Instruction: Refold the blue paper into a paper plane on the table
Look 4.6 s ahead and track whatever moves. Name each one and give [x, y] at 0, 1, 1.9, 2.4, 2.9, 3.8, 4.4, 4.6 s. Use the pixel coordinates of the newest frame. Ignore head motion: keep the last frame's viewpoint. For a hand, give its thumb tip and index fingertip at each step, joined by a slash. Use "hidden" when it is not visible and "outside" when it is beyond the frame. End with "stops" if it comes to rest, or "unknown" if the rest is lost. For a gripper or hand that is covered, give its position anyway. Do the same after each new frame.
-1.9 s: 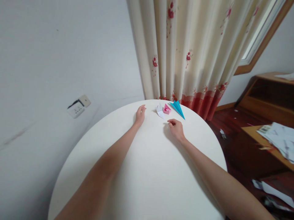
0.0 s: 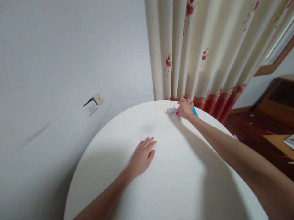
white origami paper: [174, 112] [159, 156] [158, 163] [157, 155] [155, 148] [154, 141] [154, 142] [153, 145]
left hand: [153, 151]/[158, 142] [150, 143]/[152, 142] [152, 142]/[153, 145] [150, 141]/[154, 141] [155, 146]/[155, 145] [155, 146]/[155, 145] [152, 142]/[155, 152] [150, 140]/[154, 150]
right hand: [178, 109]/[177, 105] [153, 146]/[155, 150] [151, 154]/[155, 155] [154, 142]/[155, 146] [156, 141]/[158, 144] [158, 139]/[160, 142] [154, 142]/[156, 146] [155, 141]/[157, 145]

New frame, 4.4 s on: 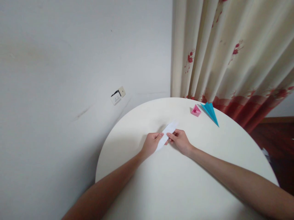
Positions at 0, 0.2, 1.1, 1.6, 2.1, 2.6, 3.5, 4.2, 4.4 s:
left hand: [164, 133]/[166, 142] [163, 131]/[165, 141] [167, 136]/[162, 138] [165, 135]/[160, 138] [166, 135]/[163, 136] [164, 133]/[163, 137] [165, 136]/[164, 132] [160, 131]/[160, 129] [159, 130]/[159, 128]

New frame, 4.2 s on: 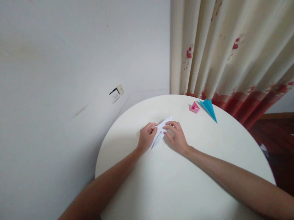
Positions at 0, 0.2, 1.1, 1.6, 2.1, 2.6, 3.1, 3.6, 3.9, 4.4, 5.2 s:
white origami paper: [160, 131] [159, 129] [161, 127] [161, 126] [163, 127] [160, 125] [163, 130] [165, 127] [164, 127] [161, 129] [158, 130]
left hand: [157, 128]/[158, 126] [156, 127]/[156, 125] [158, 132]/[159, 123] [157, 129]/[158, 121] [159, 129]/[159, 122] [156, 126]/[156, 128] [162, 128]/[160, 126] [162, 132]/[164, 127] [161, 131]/[163, 125] [157, 127]/[158, 130] [155, 127]/[156, 132]
right hand: [165, 132]/[163, 129] [163, 135]/[160, 131] [165, 131]/[163, 128] [166, 129]/[167, 122] [167, 127]/[168, 131] [168, 126]/[167, 122] [165, 132]/[162, 127] [166, 128]/[165, 129] [165, 128]/[163, 130] [167, 129]/[168, 121] [162, 137]/[159, 131]

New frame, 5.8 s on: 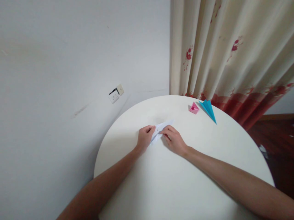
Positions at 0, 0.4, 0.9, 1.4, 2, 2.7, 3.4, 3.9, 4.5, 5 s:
left hand: [155, 127]/[156, 132] [155, 127]/[156, 131] [154, 126]/[155, 130] [152, 125]/[152, 124] [159, 135]/[158, 126] [156, 128]/[157, 129] [157, 132]/[158, 133] [150, 127]/[151, 128] [154, 129]/[154, 132] [146, 123]/[147, 122]

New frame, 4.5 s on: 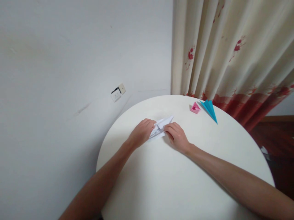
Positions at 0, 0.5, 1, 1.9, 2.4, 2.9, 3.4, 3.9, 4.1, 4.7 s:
white origami paper: [159, 128] [156, 128] [158, 126] [166, 120] [166, 121] [161, 123] [161, 124] [162, 127] stops
left hand: [155, 128]/[155, 130] [147, 122]/[148, 121] [148, 124]/[149, 119] [140, 118]/[139, 114] [156, 129]/[159, 126] [149, 124]/[153, 127] [156, 128]/[154, 124] [158, 129]/[161, 127] [160, 132]/[163, 127] [159, 133]/[164, 127]
right hand: [166, 132]/[162, 133] [168, 134]/[163, 134] [165, 132]/[164, 126] [169, 126]/[170, 128] [170, 126]/[172, 126] [167, 132]/[167, 132] [169, 134]/[168, 126] [166, 130]/[166, 130] [163, 133]/[164, 131] [166, 131]/[167, 133]

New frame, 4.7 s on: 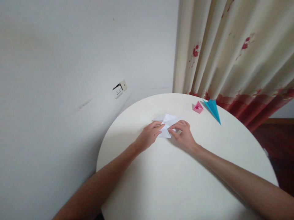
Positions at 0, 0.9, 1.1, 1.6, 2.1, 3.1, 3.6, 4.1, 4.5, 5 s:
white origami paper: [167, 126] [166, 126] [166, 125] [165, 124] [165, 124] [165, 125] [166, 126] [167, 127] [163, 127] [157, 116]
left hand: [161, 131]/[167, 125] [161, 133]/[167, 131] [160, 132]/[167, 130] [157, 126]/[163, 121] [159, 130]/[162, 121] [159, 134]/[161, 127] [163, 132]/[164, 121] [164, 131]/[166, 121] [156, 124]/[161, 119] [146, 117]/[146, 126]
right hand: [169, 129]/[169, 131] [164, 140]/[165, 137] [167, 137]/[167, 139] [168, 134]/[168, 135] [167, 134]/[167, 136] [166, 137]/[166, 138] [165, 139]/[164, 140] [165, 139]/[166, 140] [164, 139]/[166, 140] [169, 131]/[168, 134]

